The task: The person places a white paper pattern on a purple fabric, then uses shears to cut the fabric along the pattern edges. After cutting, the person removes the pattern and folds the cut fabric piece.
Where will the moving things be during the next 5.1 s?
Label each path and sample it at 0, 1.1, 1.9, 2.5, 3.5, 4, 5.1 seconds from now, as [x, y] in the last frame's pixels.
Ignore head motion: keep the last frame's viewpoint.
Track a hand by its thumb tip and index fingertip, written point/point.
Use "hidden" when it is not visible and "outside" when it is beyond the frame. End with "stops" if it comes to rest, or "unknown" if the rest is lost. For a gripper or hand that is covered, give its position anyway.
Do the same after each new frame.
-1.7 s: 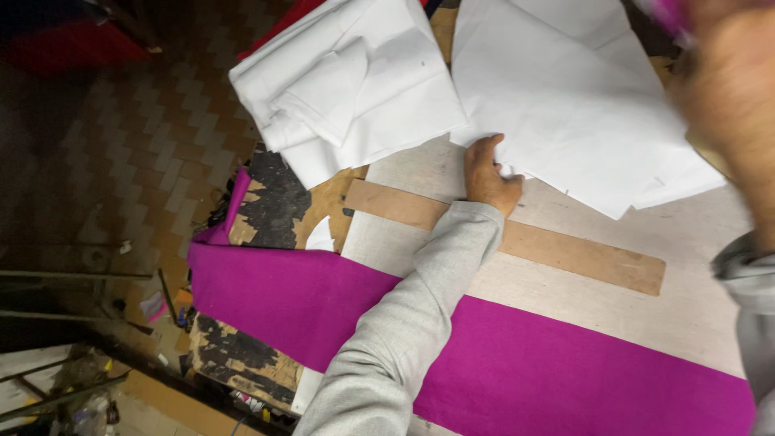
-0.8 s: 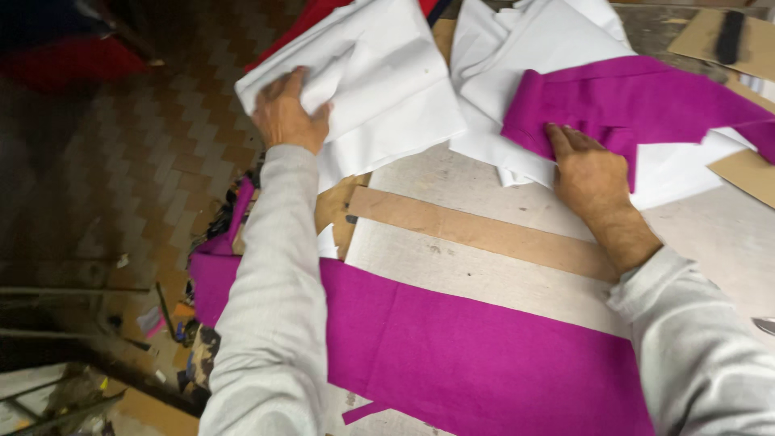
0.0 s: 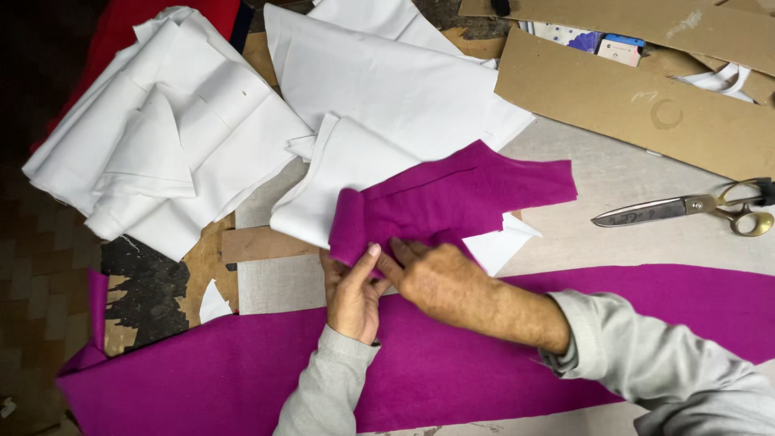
bundle of purple and white cut fabric pieces: [424, 206] [369, 260] [447, 226] [449, 222] [451, 223] [449, 249] [335, 115]
large white cut fabric panel: [387, 85] [358, 96] [321, 261] [318, 258] [274, 259] [264, 268] [205, 53]
small white cut fabric strips: hidden hidden [426, 72] [383, 72] [357, 250] [321, 269] [283, 58]
small white folded fabric piece: hidden hidden [481, 103] hidden [457, 117] [360, 235] [205, 43]
long white paper pattern: hidden hidden [388, 51] [388, 51] [388, 51] [388, 51] [522, 140]
left hand: [371, 251]/[346, 226] [306, 313]/[304, 296] [326, 308]/[319, 301] [321, 309]/[316, 301] [328, 296]/[313, 295] [308, 297]/[304, 292] [242, 46]/[258, 29]
right hand: [395, 270]/[376, 244] [417, 77]/[426, 57] [412, 134]/[402, 104] [403, 103]/[409, 78] [430, 102]/[425, 77] [377, 201]/[370, 191] unknown

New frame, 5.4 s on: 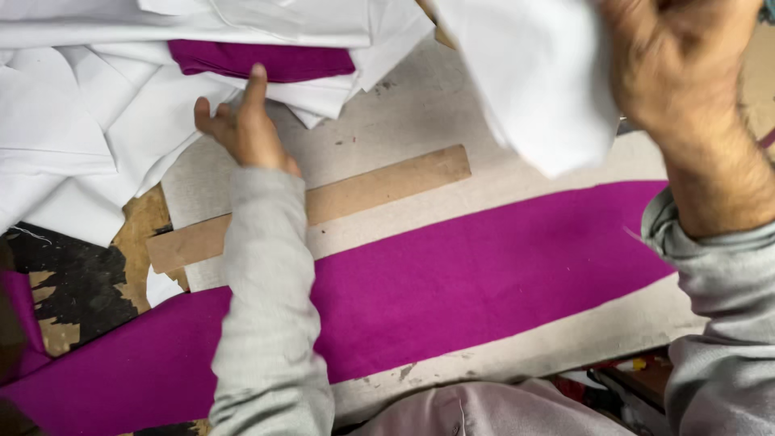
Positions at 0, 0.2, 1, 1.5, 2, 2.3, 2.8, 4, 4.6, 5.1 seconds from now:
long white paper pattern: [533, 85] [497, 281] [415, 357] [470, 364] [479, 374] [475, 373] [484, 339] [560, 287] [581, 285] [595, 284]
left hand: [271, 81]/[210, 94] [424, 255]/[446, 218] [391, 368]/[399, 353] [471, 389]/[474, 368] [472, 396]/[474, 377] [474, 397]/[471, 373] [439, 375]/[436, 355] [379, 315]/[353, 310] [393, 302]/[372, 304] [403, 302]/[398, 301]
right hand: [585, 49]/[602, 22] [522, 262]/[508, 230] [552, 346]/[543, 344] [539, 342]/[513, 323] [530, 355]/[501, 343] [536, 349]/[514, 344] [582, 303]/[582, 282] [697, 229]/[724, 218] [710, 228]/[752, 216] [719, 228]/[726, 224]

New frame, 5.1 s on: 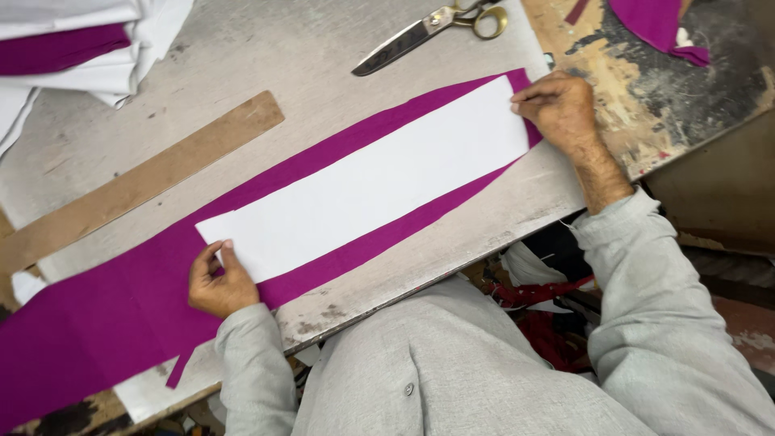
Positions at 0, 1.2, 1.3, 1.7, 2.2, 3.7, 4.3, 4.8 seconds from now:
long white paper pattern: [369, 179] [385, 181] [385, 175] [371, 183] [371, 182] [368, 184] stops
brass-handled tailor's shears: [437, 22] [437, 22] [437, 22] [437, 22] [437, 22] [437, 22] [448, 25] [608, 155]
left hand: [226, 240]/[218, 240] [218, 241]/[209, 237] [217, 236]/[204, 233] [219, 245]/[208, 241] [221, 243]/[213, 241] [224, 242]/[213, 238] [418, 257]/[372, 207] [489, 210]/[488, 195]

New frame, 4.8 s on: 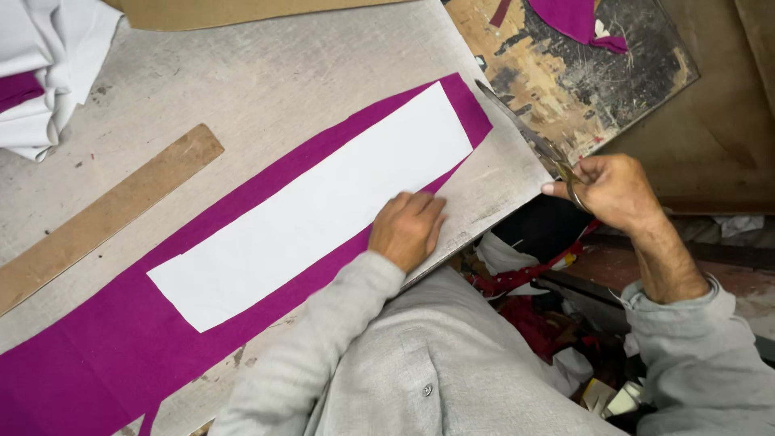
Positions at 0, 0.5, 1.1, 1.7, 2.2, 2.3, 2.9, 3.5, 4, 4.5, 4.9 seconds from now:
brass-handled tailor's shears: [542, 148] [525, 216] [514, 223] [495, 215] [501, 219] [503, 219] [495, 202] [498, 198] [492, 182] stops
left hand: [440, 215]/[437, 202] [446, 171]/[441, 172] [450, 155]/[446, 155] [455, 156]/[451, 155] [453, 155]/[450, 152] [454, 154]/[450, 153] [449, 150]/[445, 152] stops
right hand: [547, 188]/[573, 196] [548, 242]/[557, 265] [534, 245]/[541, 267] [495, 230]/[505, 244] [500, 236]/[511, 248] [502, 237]/[511, 248] [496, 216]/[503, 233] [497, 214]/[511, 229] [490, 196]/[503, 211] stops

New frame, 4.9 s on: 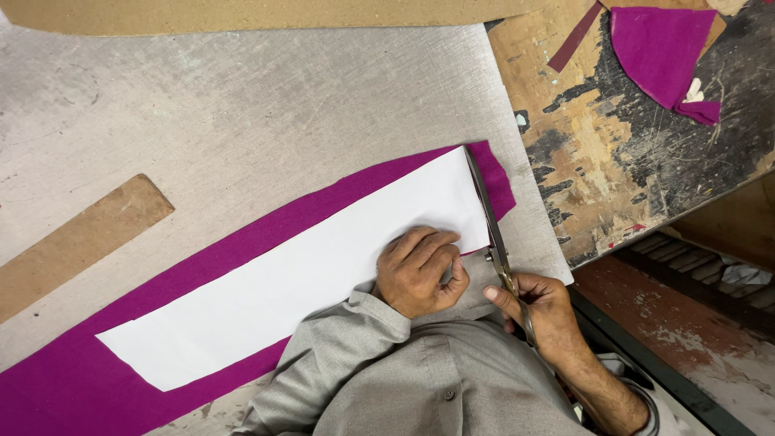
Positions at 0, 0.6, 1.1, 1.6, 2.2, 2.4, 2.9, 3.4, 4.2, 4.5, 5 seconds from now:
brass-handled tailor's shears: [498, 253] [498, 244] [561, 219] [609, 155] [581, 137] [576, 146] [569, 159] [573, 164] [562, 175] [547, 190] [530, 197]
left hand: [457, 255]/[452, 253] [458, 256]/[453, 252] [460, 252]/[457, 245] [466, 247]/[460, 245] [486, 234]/[493, 225] [478, 231]/[487, 222] [484, 231]/[490, 222] [487, 231]/[491, 220] [496, 233]/[495, 224] [505, 242]/[504, 233] [506, 253]/[502, 246]
right hand: [490, 291]/[503, 308] [489, 281]/[501, 297] [575, 249]/[593, 259] [649, 179]/[675, 159] [635, 149]/[648, 120] [632, 157]/[643, 131] [623, 173]/[631, 145] [618, 181]/[645, 153] [605, 195]/[642, 165] [593, 209]/[620, 184] [573, 215]/[603, 194]

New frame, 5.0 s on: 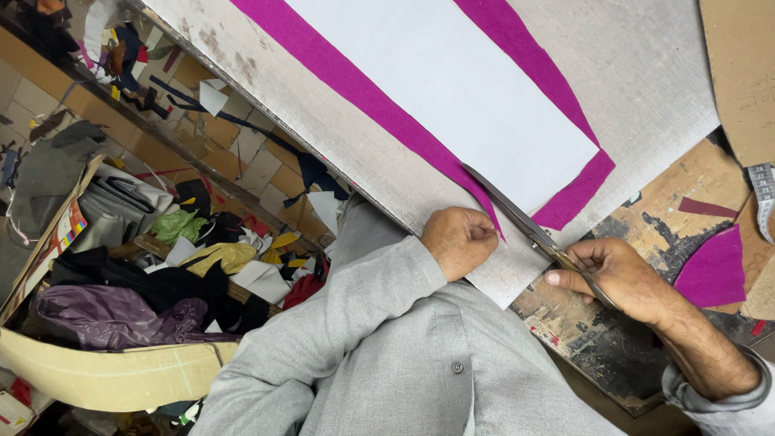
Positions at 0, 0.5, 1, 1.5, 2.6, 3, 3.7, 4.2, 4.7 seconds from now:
brass-handled tailor's shears: [542, 240] [531, 226] [514, 210] [512, 207] [482, 181] [473, 171] [448, 151] [433, 133] [421, 117]
left hand: [493, 240]/[493, 236] [493, 244]/[492, 241] [492, 246]/[493, 242] [407, 152]/[417, 137] [413, 157]/[415, 145] [412, 160]/[414, 148] [408, 160]/[413, 148] [406, 159]/[409, 147] [399, 152]/[405, 140]
right hand: [546, 278]/[574, 291] [531, 262]/[559, 275] [516, 248]/[541, 258] [517, 248]/[542, 258] [480, 220]/[512, 233] [471, 212]/[502, 224] [446, 190]/[471, 204] [432, 172]/[459, 186] [421, 152]/[448, 167]

